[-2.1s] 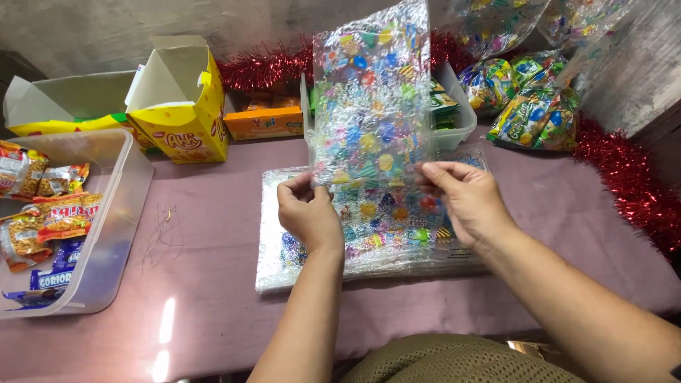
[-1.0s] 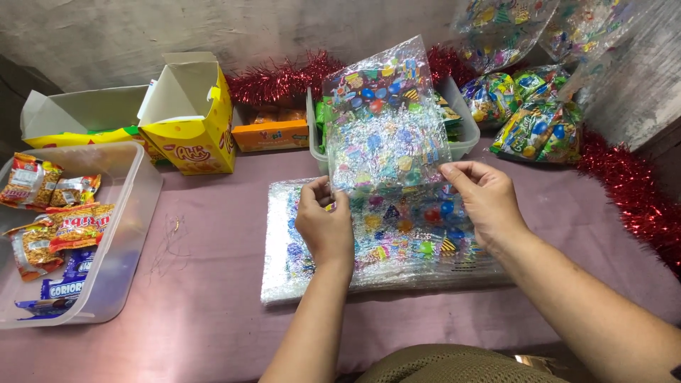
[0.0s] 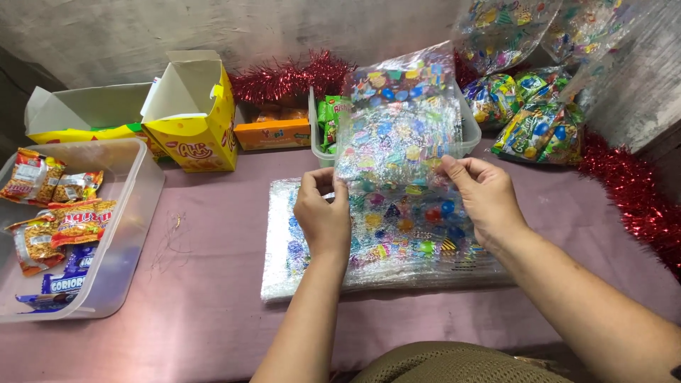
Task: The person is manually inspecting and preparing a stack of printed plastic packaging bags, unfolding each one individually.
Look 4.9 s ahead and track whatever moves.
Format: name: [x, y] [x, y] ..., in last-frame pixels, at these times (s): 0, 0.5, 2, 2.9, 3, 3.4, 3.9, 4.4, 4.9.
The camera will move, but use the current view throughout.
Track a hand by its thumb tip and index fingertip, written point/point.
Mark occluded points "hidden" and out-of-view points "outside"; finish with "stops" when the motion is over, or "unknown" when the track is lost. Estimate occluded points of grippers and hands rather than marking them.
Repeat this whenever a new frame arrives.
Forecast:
clear plastic bag with balloon print: [400, 119] [399, 127] [387, 134] [389, 143] [390, 144] [388, 143] [399, 145] [393, 145] [368, 134]
left hand: [336, 181]/[332, 176] [327, 181]/[330, 187] [333, 183]/[324, 176] [349, 191]/[338, 185] [346, 192]/[338, 191] [336, 197]/[341, 191] [343, 199]/[338, 196] [341, 203]/[341, 203] [322, 203]/[319, 200]
right hand: [442, 156]/[437, 169] [430, 165]/[430, 174] [429, 162]/[427, 163] [462, 148]/[448, 152] [453, 148]/[445, 151] [452, 152]/[440, 157] [450, 157]/[446, 161] [460, 151]/[457, 160] [436, 170]/[432, 174]

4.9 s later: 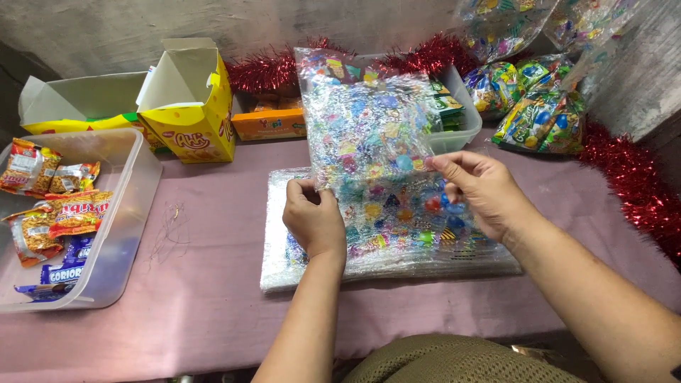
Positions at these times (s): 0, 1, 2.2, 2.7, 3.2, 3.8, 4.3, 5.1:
clear plastic bag with balloon print: [367, 122] [383, 116] [373, 132] [361, 137] [373, 137] stops
left hand: [320, 192]/[318, 190] [334, 181]/[321, 168] [319, 185]/[303, 171] [312, 185]/[312, 186] [317, 176]/[308, 157] [324, 180]/[314, 177] [320, 184]/[321, 177] [322, 182]/[323, 183]
right hand: [436, 158]/[431, 163] [438, 146]/[430, 153] [426, 149]/[422, 153] [424, 151]/[416, 149] [426, 151]/[418, 157] [427, 153]/[419, 161] [422, 159]/[420, 168] [427, 161]/[424, 167]

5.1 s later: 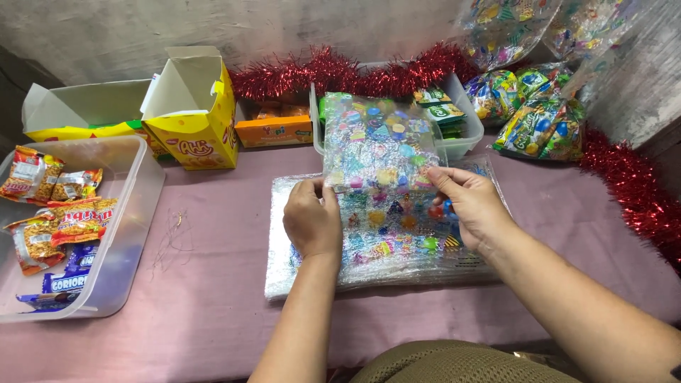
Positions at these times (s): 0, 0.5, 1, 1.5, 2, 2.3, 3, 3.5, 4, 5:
clear plastic bag with balloon print: [379, 144] [381, 143] [381, 144] [384, 141] [386, 136] [410, 130] [381, 165] [389, 191] [388, 195] [406, 160]
left hand: [325, 188]/[326, 189] [327, 192]/[321, 191] [331, 194]/[328, 195] [340, 199]/[324, 176] [369, 185]/[359, 189] [389, 188]/[376, 193] [344, 164]/[342, 186] [338, 178]/[339, 185] [321, 160]/[332, 173] [355, 191]/[350, 194]
right hand: [430, 167]/[427, 173] [435, 163]/[431, 174] [434, 163]/[432, 173] [429, 163]/[427, 166] [437, 153]/[457, 146] [404, 178]/[389, 192] [440, 179]/[441, 174] [442, 176]/[444, 178] [442, 173]/[444, 180] [467, 149]/[461, 155]

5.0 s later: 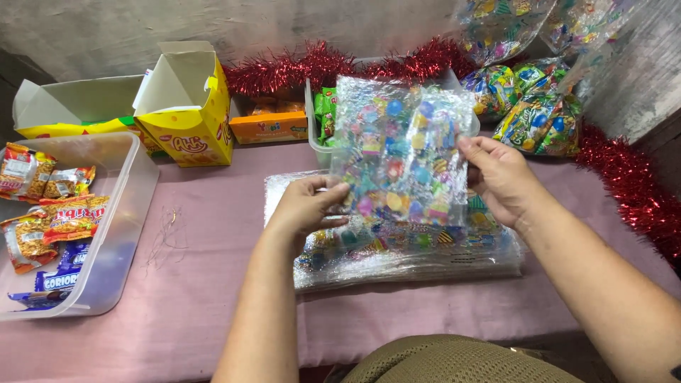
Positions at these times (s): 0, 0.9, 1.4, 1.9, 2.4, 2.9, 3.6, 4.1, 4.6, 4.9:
clear plastic bag with balloon print: [402, 154] [398, 127] [392, 132] [392, 129] [386, 117] [393, 128] [388, 140] [374, 170] [372, 127] [367, 116]
left hand: [351, 186]/[347, 189] [340, 177]/[339, 190] [342, 170]/[335, 171] [338, 177]/[331, 173] [349, 173]/[343, 173] [367, 175]/[361, 178] [354, 194]/[340, 189] [314, 145]/[324, 156] [350, 164]/[339, 164] [339, 157]/[330, 158]
right hand: [463, 143]/[458, 149] [439, 173]/[441, 169] [426, 176]/[424, 174] [428, 170]/[428, 168] [450, 137]/[440, 147] [385, 164]/[380, 177] [448, 141]/[436, 151] [419, 187]/[418, 183] [431, 132]/[423, 138] [414, 156]/[415, 163]

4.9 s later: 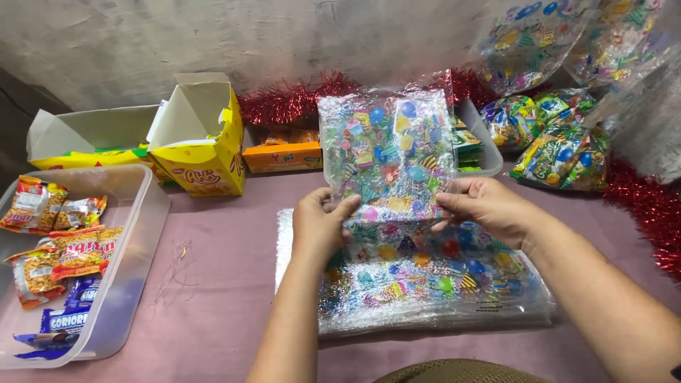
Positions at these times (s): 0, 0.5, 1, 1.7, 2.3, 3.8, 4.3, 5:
clear plastic bag with balloon print: [387, 154] [405, 153] [402, 144] [375, 152] [388, 145] [442, 153] [441, 138] [418, 77]
dark green snack packet: hidden hidden hidden [450, 136] [440, 130] [435, 153] [436, 149] [390, 122]
left hand: [358, 197]/[347, 196] [361, 202]/[350, 181] [337, 194]/[332, 187] [344, 199]/[348, 200] [358, 187]/[361, 177] [396, 140]/[395, 141] [393, 94]/[392, 105] [345, 116]/[339, 107]
right hand: [436, 197]/[437, 203] [443, 177]/[435, 187] [430, 187]/[425, 192] [462, 138]/[462, 137] [453, 120]/[444, 123] [437, 191]/[438, 157] [445, 212]/[444, 98] [514, 75]/[520, 69]

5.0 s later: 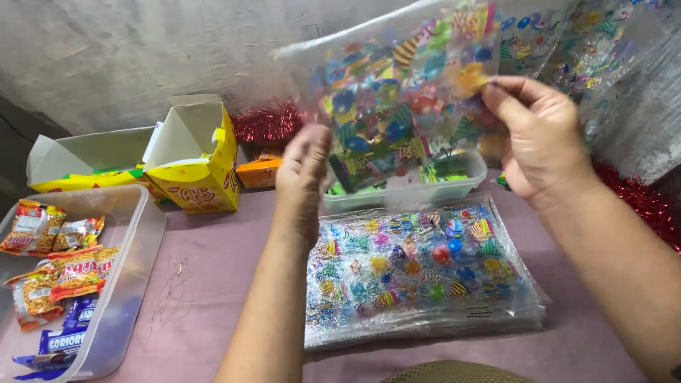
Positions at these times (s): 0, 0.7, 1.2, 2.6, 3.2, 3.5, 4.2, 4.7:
clear plastic bag with balloon print: [394, 96] [401, 169] [408, 237] [399, 226] [401, 236] [390, 230] [384, 220] [389, 229]
dark green snack packet: [370, 138] [387, 225] [427, 263] [434, 238] [435, 250] [427, 245] [418, 242] [425, 248]
bright green snack packet: hidden hidden [354, 156] [354, 156] [354, 156] [354, 156] [357, 154] [395, 131]
left hand: [324, 137]/[323, 126] [321, 154]/[328, 153] [372, 183]/[361, 147] [340, 171]/[343, 193] [348, 181]/[341, 178] [345, 177]/[343, 170] [338, 175]/[339, 172] [352, 174]/[350, 174]
right hand: [484, 90]/[489, 84] [463, 158]/[454, 140] [421, 180]/[412, 188] [442, 159]/[439, 171] [429, 172]/[427, 169] [415, 169]/[420, 160] [355, 156]/[367, 152] [403, 127]/[399, 121]

